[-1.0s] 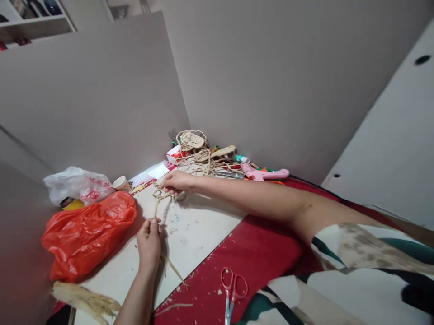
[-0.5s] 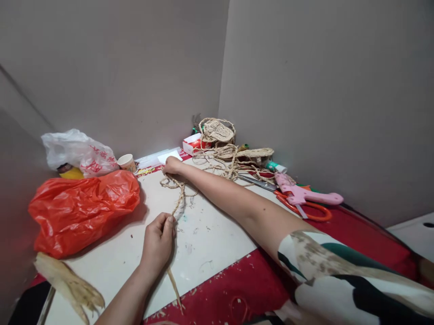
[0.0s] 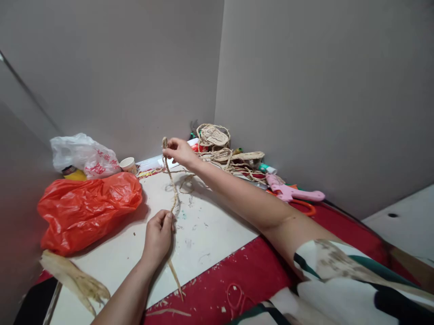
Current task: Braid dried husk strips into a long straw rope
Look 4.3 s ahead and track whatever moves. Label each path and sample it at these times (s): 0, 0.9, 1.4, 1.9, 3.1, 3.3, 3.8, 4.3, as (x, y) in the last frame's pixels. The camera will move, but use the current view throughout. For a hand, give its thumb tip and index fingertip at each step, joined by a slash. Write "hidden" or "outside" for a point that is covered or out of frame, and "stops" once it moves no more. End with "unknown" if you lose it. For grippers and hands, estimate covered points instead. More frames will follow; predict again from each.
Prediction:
braided straw rope: (173, 183) (161, 199) (163, 201) (165, 213) (161, 213) (163, 211) (165, 207) (167, 216)
left hand: (172, 214)/(173, 225) (151, 208)/(155, 213) (159, 209)/(162, 213) unknown
right hand: (164, 152)/(167, 151) (174, 207)/(174, 203) (174, 229)/(172, 228) (174, 220)/(171, 216) (173, 210)/(172, 211) (172, 225)/(171, 221) (171, 224)/(178, 221) (166, 220)/(177, 220)

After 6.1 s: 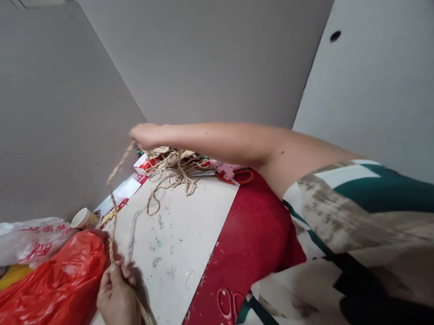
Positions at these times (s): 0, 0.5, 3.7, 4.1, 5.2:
braided straw rope: (113, 185) (143, 213) (123, 243) (137, 217) (124, 210)
left hand: (118, 262)/(122, 265) (118, 263)/(123, 265) (123, 262)/(131, 265) (123, 262)/(131, 267) (132, 217)/(134, 219)
right hand: (140, 152)/(136, 148) (171, 151)/(170, 147) (128, 228)/(128, 229) (152, 190)/(148, 190) (126, 209)/(122, 208)

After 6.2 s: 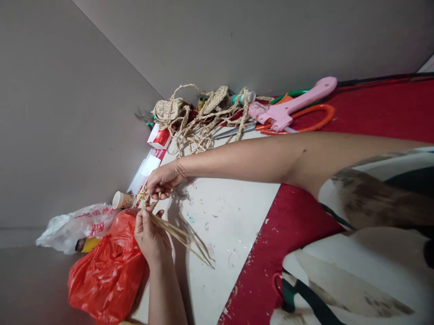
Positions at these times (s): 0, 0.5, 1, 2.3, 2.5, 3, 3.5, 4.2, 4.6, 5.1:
braided straw rope: (144, 199) (146, 197) (149, 198) (165, 199) (165, 197) (166, 183) (159, 188) (157, 192) (156, 194) (157, 195)
left hand: (145, 211)/(149, 209) (156, 212)/(158, 207) (158, 210)/(158, 203) (168, 209)/(171, 202) (165, 208)/(169, 204) (170, 205)/(174, 200) (164, 202)/(169, 205) (158, 201)/(160, 202) (161, 204)/(164, 204) (164, 204)/(165, 203)
right hand: (150, 196)/(151, 199) (144, 190)/(147, 194) (154, 201)/(150, 202) (165, 200)/(166, 197) (159, 197)/(162, 194) (153, 173)/(155, 174) (149, 180)/(151, 181) (154, 183)/(153, 181) (152, 184)/(154, 183) (165, 208)/(164, 209)

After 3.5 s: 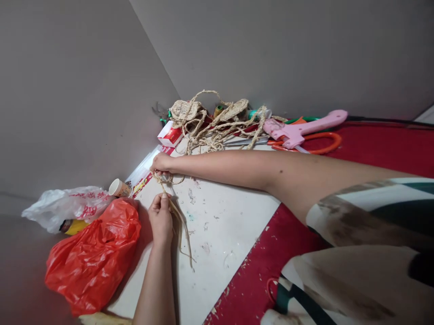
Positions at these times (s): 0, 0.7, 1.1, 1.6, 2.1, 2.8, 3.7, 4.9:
left hand: (166, 194)/(170, 198) (159, 192)/(160, 194) (162, 197)/(164, 197) (165, 197)/(166, 196) (169, 198)/(168, 194) (170, 200)/(168, 195) (168, 199)/(168, 200) (166, 198)/(166, 202)
right hand: (153, 171)/(155, 172) (155, 176)/(154, 175) (156, 176)/(157, 175) (165, 201)/(164, 201) (169, 196)/(170, 197) (167, 196)/(173, 199) (167, 195)/(172, 196) (166, 197)/(169, 196)

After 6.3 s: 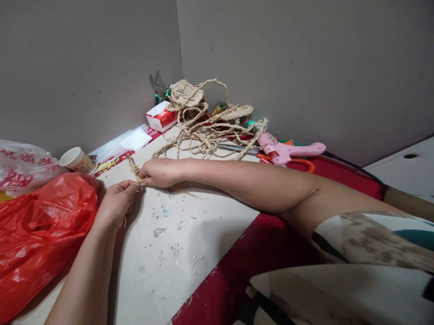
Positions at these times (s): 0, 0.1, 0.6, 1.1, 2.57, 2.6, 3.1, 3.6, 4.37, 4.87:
dried corn husk: hidden hidden hidden outside outside outside outside outside (126, 233) (118, 244)
left hand: (143, 182)/(139, 191) (142, 182)/(139, 190) (142, 183)/(133, 193) (140, 181)/(131, 192) outside outside outside outside (127, 191)/(125, 199) (129, 196)/(124, 195)
right hand: (147, 182)/(148, 186) (147, 180)/(151, 184) (149, 197)/(156, 204) (134, 179)/(148, 188) (140, 184)/(152, 181) (140, 184)/(152, 182) (140, 185)/(151, 182) (141, 184)/(150, 182) (140, 182)/(147, 178) (140, 181)/(147, 182)

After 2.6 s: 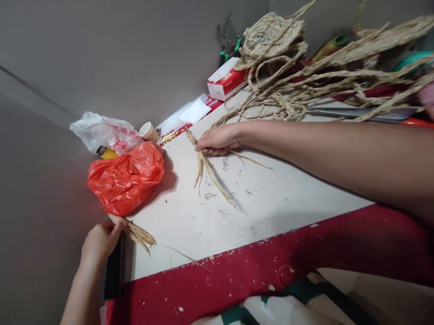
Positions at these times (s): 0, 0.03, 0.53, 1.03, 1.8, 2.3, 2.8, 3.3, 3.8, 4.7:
braided straw rope: (195, 142) (194, 141) (193, 141) (193, 138) (194, 132) stops
dried corn husk: (134, 231) (135, 232) (116, 240) (133, 235) (183, 188) (177, 194) (187, 194) (194, 190) (192, 189) (193, 194)
left hand: (126, 221)/(117, 236) (127, 222)/(117, 238) (110, 227)/(107, 230) (130, 220)/(118, 210) (185, 156)/(183, 163) (186, 161)/(181, 160) (197, 158)/(192, 156) (192, 150)/(192, 149) (185, 151)/(185, 148) (190, 148)/(185, 147)
right hand: (195, 152)/(206, 150) (195, 152)/(207, 150) (195, 153)/(206, 150) (196, 152)/(205, 151) (195, 149)/(202, 146) (195, 149)/(201, 150) (191, 147)/(200, 149) stops

